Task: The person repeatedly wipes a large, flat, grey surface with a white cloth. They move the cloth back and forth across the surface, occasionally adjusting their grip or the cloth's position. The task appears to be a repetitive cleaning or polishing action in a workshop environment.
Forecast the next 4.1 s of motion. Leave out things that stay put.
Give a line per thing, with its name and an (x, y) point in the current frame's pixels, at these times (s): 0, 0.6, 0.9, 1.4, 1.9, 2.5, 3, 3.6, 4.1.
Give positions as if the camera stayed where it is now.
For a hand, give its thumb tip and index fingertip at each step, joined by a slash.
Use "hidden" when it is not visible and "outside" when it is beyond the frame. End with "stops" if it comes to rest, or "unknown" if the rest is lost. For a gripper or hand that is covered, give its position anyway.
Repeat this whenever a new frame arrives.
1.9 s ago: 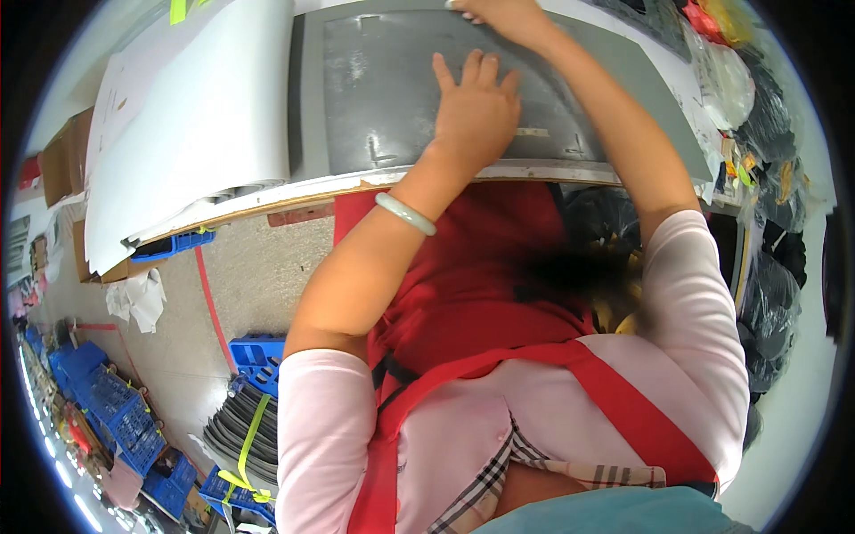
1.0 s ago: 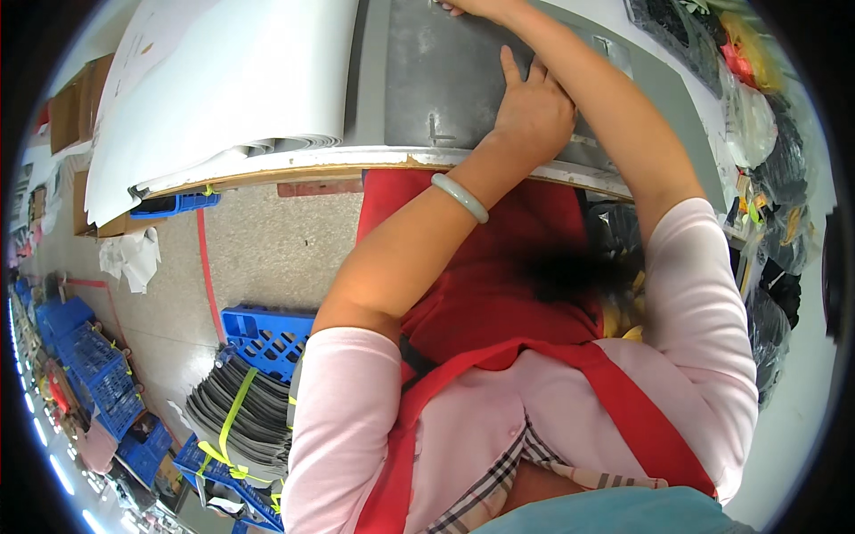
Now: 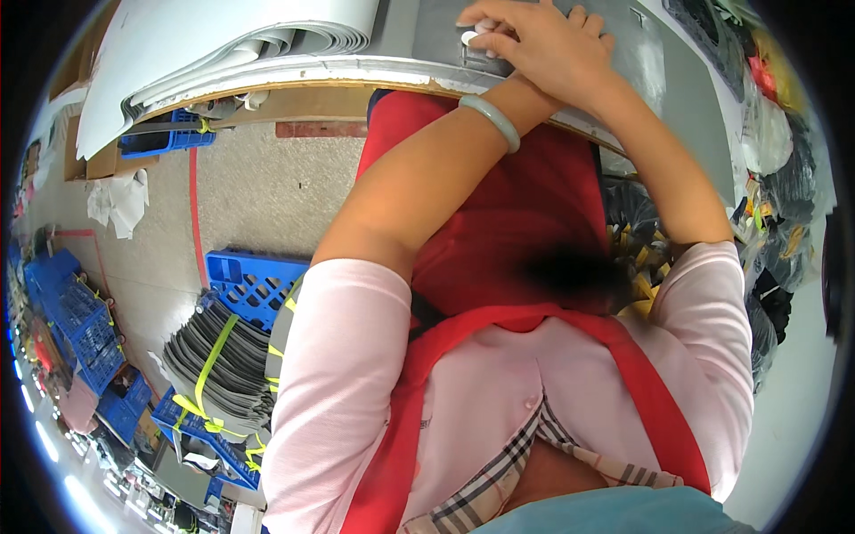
grey marking template plate: (524, 16) (524, 16) (524, 16) (560, 22) (556, 32) (551, 34) (550, 36) (541, 33) (591, 24)
small white chalk piece: (470, 39) (531, 12) (654, 53) hidden hidden hidden hidden hidden hidden
left hand: (605, 64)/(603, 36) (603, 48)/(599, 27) (595, 55)/(592, 40) (621, 138)/(641, 121) (532, 81)/(532, 60) (534, 79)/(530, 60) (534, 76)/(531, 66) (530, 74)/(531, 63) (594, 106)/(615, 102)
right hand: (485, 39)/(494, 31) (542, 8)/(540, 11) (659, 54)/(658, 57) (668, 44)/(663, 38) (657, 41)/(651, 38) (656, 40)/(651, 39) (656, 41)/(652, 42) (656, 41)/(651, 41) (675, 51)/(668, 46)

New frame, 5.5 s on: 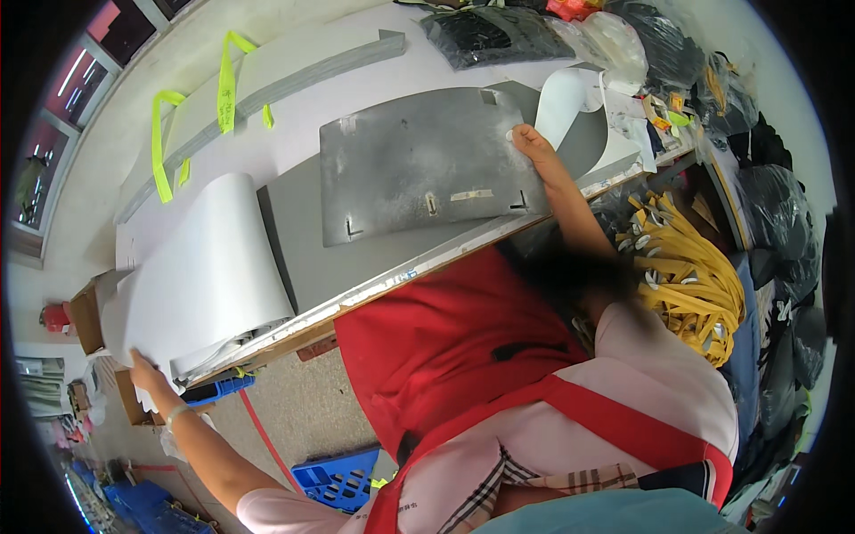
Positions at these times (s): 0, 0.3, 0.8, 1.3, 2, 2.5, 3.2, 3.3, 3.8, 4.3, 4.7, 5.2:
grey marking template plate: (425, 158) (425, 155) (407, 157) (400, 185) (398, 208) (400, 218) (393, 209) (390, 208) (392, 211) (392, 208) stops
small white chalk piece: (510, 135) (501, 122) (478, 122) hidden hidden hidden hidden hidden hidden hidden hidden (471, 124)
grey sheet with white backing: (194, 274) (206, 287) (209, 275) (223, 284) stops
left hand: (131, 342)/(144, 354) (160, 363)/(166, 375) (154, 351)/(160, 358) (176, 298)/(167, 285) (350, 282)/(336, 269) (348, 284)/(339, 275) (349, 284)/(340, 277) (348, 286)/(339, 278) (347, 284)/(339, 277) (347, 285)/(338, 278) (350, 285)/(340, 278) (420, 192)/(414, 195)
right hand: (511, 134)/(509, 137) (503, 121)/(498, 119) (479, 122)/(474, 123) (474, 126)/(476, 126) (457, 124)/(464, 126) (460, 129)/(467, 130) (457, 132)/(465, 132) (455, 132)/(461, 133) (456, 132)/(464, 132) (455, 131)/(463, 132) (456, 131)/(465, 131) (472, 126)/(477, 125)

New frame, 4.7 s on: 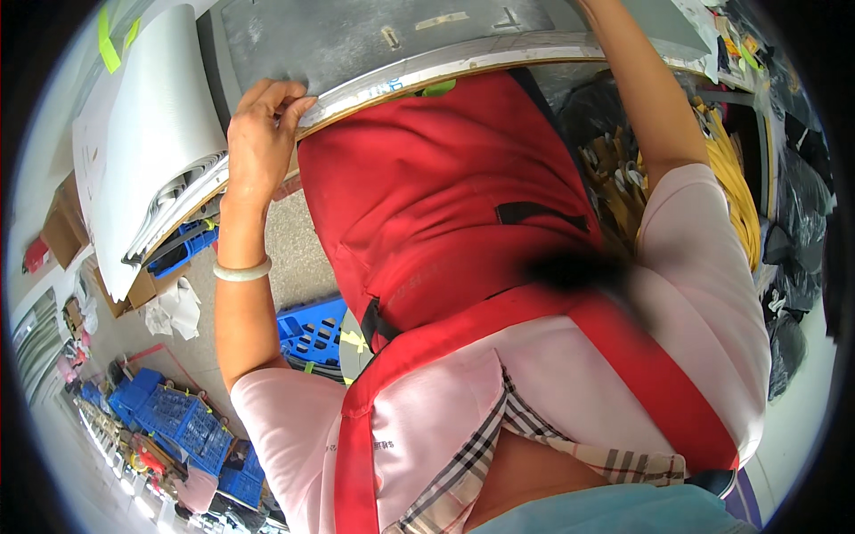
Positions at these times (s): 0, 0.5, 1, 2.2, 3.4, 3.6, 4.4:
grey marking template plate: (385, 21) (370, 11) stops
small white chalk piece: hidden outside (500, 4) outside outside outside outside
left hand: (311, 100)/(299, 93) outside outside outside (429, 1)/outside outside outside
right hand: outside outside (511, 0)/(512, 3) outside outside outside outside

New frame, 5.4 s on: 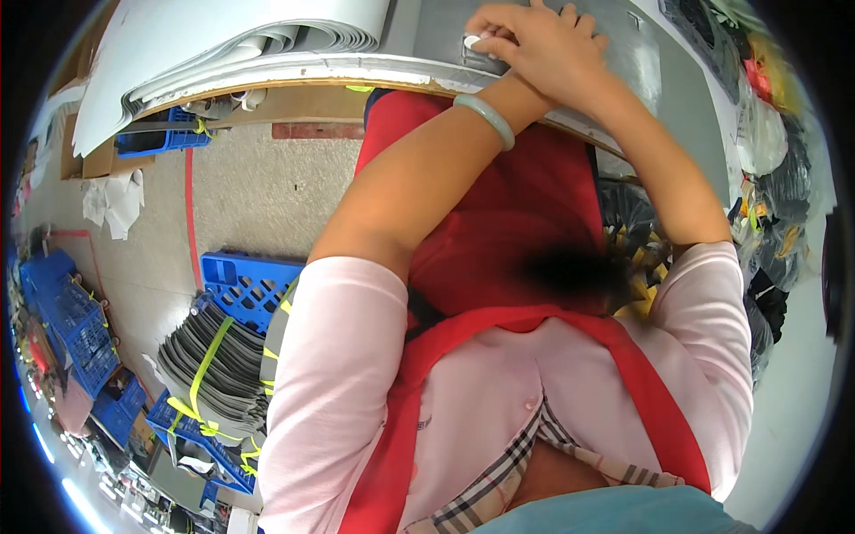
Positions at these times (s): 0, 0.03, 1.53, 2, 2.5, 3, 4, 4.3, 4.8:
grey marking template plate: (528, 19) (528, 19) (532, 33) (531, 36) outside outside (531, 45) (540, 51) (534, 58)
grey sheet with white backing: (534, 32) (534, 32) (534, 32) (534, 32) (481, 54) outside outside stops
left hand: (600, 71)/(600, 41) (600, 71)/(600, 41) (523, 82)/(526, 59) (517, 70)/(529, 62) (641, 97)/(636, 90) unknown
right hand: (477, 43)/(485, 31) (477, 45)/(485, 32) (647, 41)/(642, 40) (650, 42)/(644, 39) (696, 62)/(688, 51) (690, 109)/(679, 92) (642, 45)/(642, 51) (644, 51)/(645, 57) (644, 56)/(646, 62)

